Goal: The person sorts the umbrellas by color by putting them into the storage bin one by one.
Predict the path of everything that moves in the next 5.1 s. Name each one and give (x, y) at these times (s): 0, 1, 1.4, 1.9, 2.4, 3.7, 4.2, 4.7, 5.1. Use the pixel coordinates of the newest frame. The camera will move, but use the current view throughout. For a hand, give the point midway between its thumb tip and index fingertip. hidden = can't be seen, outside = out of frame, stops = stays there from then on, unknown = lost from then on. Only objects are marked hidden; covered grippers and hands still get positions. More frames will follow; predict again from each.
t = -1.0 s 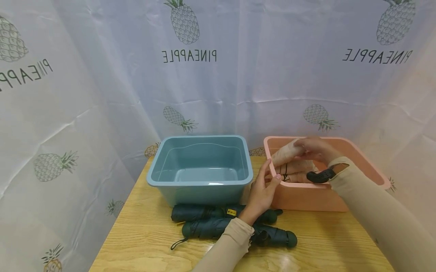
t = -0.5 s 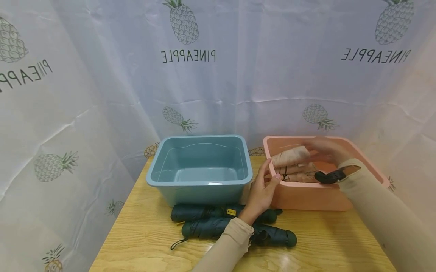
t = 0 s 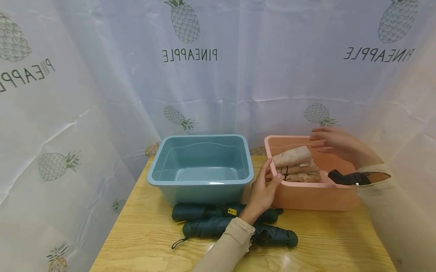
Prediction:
dark green folded umbrella: (272, 237) (272, 237) (272, 237) (272, 237) (270, 235) (270, 231) (269, 230) (271, 226) (271, 225)
left hand: (278, 167) (293, 189) (255, 179) (188, 163) (152, 161) stops
right hand: (315, 132) (317, 191) (299, 209) (287, 226) (285, 239) (285, 228) (284, 225) stops

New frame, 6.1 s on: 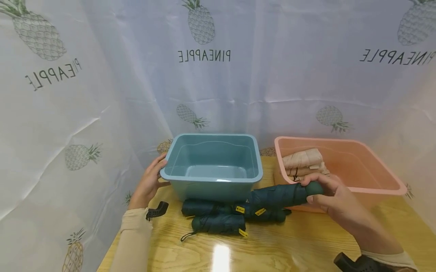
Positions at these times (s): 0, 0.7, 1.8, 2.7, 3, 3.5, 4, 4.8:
dark green folded umbrella: (285, 196) (259, 152) (223, 146) (216, 157) (218, 156) (224, 160) (227, 166) (227, 166)
right hand: (308, 194) (277, 146) (226, 136) (218, 149) (222, 148) (230, 146) (230, 141) (267, 157)

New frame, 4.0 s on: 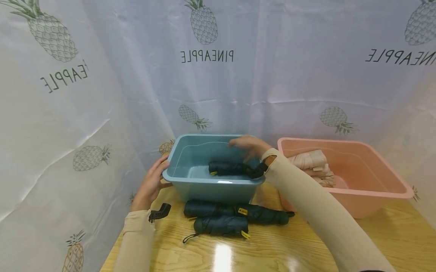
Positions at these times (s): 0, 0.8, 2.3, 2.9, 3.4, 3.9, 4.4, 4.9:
right hand: (232, 142) (270, 159) (274, 220) (277, 226) (276, 214) (274, 210) stops

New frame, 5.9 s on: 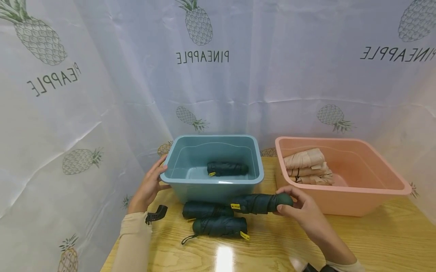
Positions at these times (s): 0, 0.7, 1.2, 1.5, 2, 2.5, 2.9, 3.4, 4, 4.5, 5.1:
dark green folded umbrella: (262, 203) (249, 183) (237, 162) (229, 151) (222, 148) (217, 158) (213, 164) (218, 166) (225, 176) stops
right hand: (278, 203) (269, 180) (259, 157) (247, 146) (230, 138) (217, 148) (213, 157) (221, 157) (227, 146) (231, 153) (240, 213)

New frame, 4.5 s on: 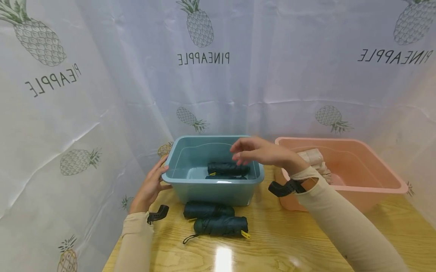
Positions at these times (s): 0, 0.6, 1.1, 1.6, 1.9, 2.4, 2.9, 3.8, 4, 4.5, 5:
right hand: (234, 154) (244, 214) (241, 221) (238, 228) (237, 231) (236, 232) (237, 225) (236, 220) (236, 220) (237, 221) (239, 219)

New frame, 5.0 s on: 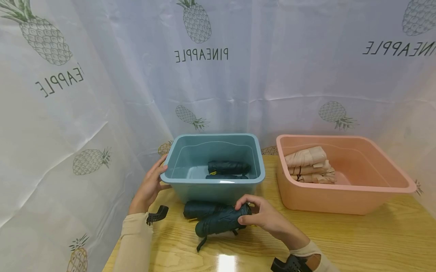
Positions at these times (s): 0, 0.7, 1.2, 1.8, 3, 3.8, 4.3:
dark green folded umbrella: (223, 220) (223, 215) (225, 201) (223, 161) (219, 145) (222, 150) (223, 158)
right hand: (237, 218) (240, 213) (245, 194) (245, 151) (222, 133) (228, 137) (231, 138)

